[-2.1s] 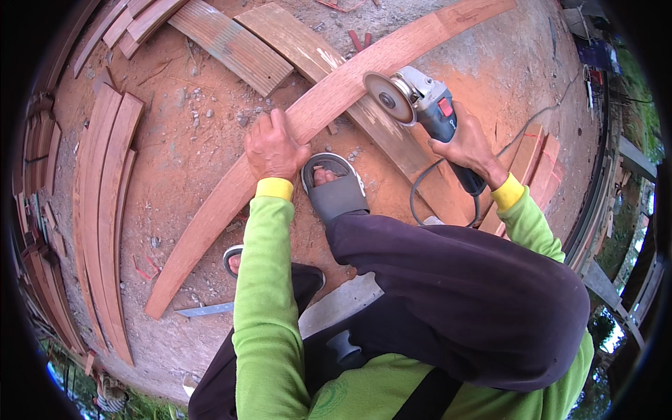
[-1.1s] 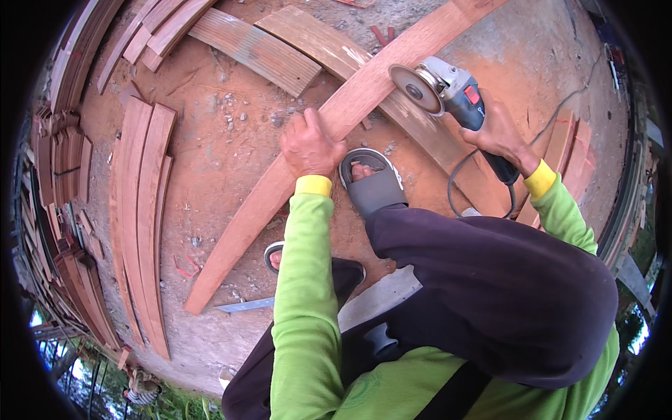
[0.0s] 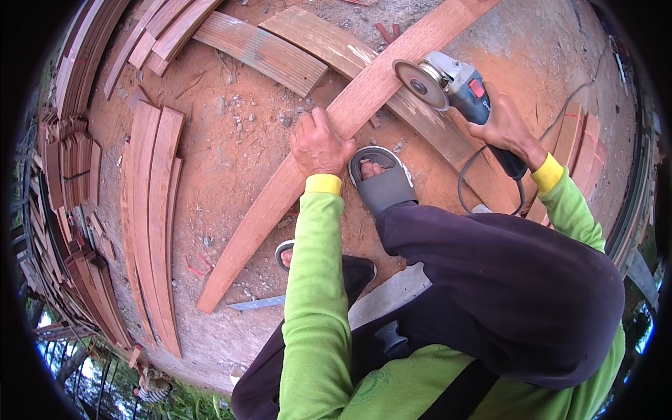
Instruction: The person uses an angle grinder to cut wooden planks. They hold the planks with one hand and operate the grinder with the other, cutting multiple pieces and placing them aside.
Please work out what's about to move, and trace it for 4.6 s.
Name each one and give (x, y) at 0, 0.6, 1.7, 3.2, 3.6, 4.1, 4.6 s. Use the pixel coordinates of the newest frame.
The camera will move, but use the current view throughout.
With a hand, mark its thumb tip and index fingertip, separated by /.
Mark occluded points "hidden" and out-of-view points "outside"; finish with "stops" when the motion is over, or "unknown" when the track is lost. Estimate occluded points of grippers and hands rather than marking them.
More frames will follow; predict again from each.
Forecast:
right hand: (473, 123)/(479, 91) (472, 120)/(479, 89) (470, 119)/(478, 86) (467, 115)/(474, 82) stops

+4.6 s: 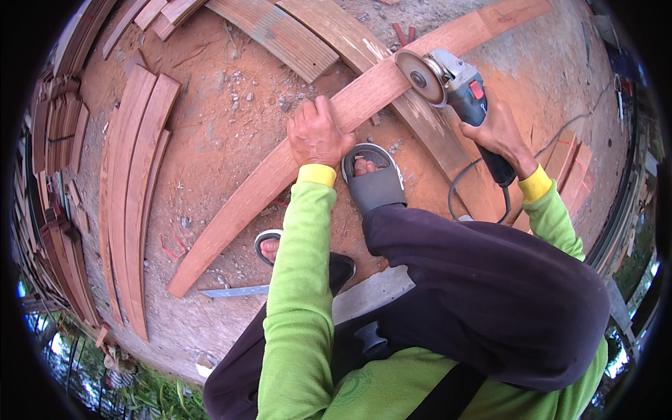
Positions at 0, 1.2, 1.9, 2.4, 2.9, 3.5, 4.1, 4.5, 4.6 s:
angle grinder: (465, 101) (464, 95) (463, 96) (462, 93) (460, 89) (459, 86) (459, 88) (464, 89) (468, 87)
long reddish wooden plank: (337, 113) (335, 114) (334, 115) (333, 116) (333, 116) (300, 149) (294, 154) stops
right hand: (465, 123)/(477, 93) (463, 119)/(475, 91) (462, 117)/(474, 90) (460, 117)/(474, 90) (459, 111)/(472, 86) (459, 109)/(470, 82) (457, 112)/(471, 86) (462, 112)/(475, 82) (465, 109)/(478, 82)

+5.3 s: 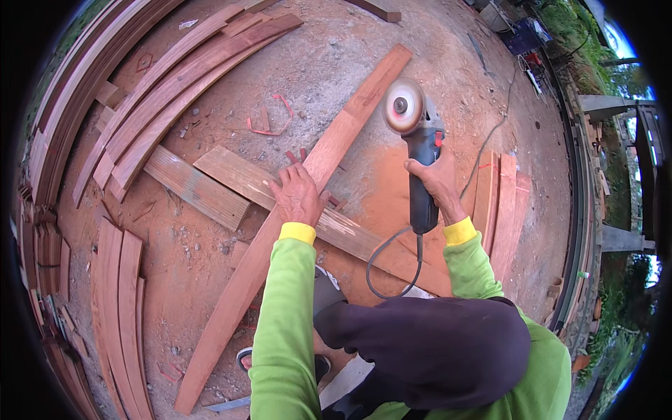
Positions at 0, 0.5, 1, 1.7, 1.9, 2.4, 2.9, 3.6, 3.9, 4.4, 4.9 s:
angle grinder: (422, 147) (420, 154) (406, 155) (400, 157) (397, 159) (388, 163) (388, 164) (395, 164) (397, 163) (384, 171) (378, 178)
long reddish wooden plank: (236, 297) (236, 297) (236, 297) (238, 298) (236, 301) (232, 306) (229, 288) (248, 252) (254, 240) (257, 245) (256, 249)
reddish plank end piece: (346, 125) (291, 134) (170, 100) (131, 132) stops
left hand: (324, 193)/(299, 167) (238, 211)/(222, 193) (146, 198)/(103, 174) (244, 333)/(209, 308) (237, 332)/(211, 313) (239, 330)/(215, 314) (243, 303)/(218, 289) (240, 303)/(217, 291) (258, 270)/(232, 251) (258, 276)/(236, 258) (261, 277)/(240, 263)
right hand: (410, 162)/(424, 150) (407, 166)/(415, 161) (392, 170)/(401, 161) (387, 172)/(399, 160) (386, 175)/(398, 162) (379, 180)/(389, 166) (379, 180)/(390, 165) (385, 181)/(398, 164) (387, 178)/(402, 163) (375, 190)/(388, 167) (374, 197)/(383, 171)

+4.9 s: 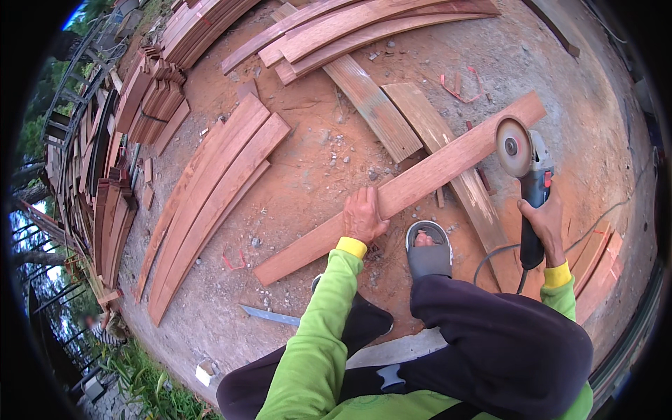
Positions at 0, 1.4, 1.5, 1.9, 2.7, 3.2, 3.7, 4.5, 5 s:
angle grinder: (532, 186) (520, 192) (520, 193) (520, 194) stops
left hand: (385, 218)/(375, 196) (386, 218)/(378, 189) (386, 218)/(377, 190) (399, 214)/(380, 185) stops
right hand: (523, 200)/(537, 183) (514, 210)/(530, 188) stops

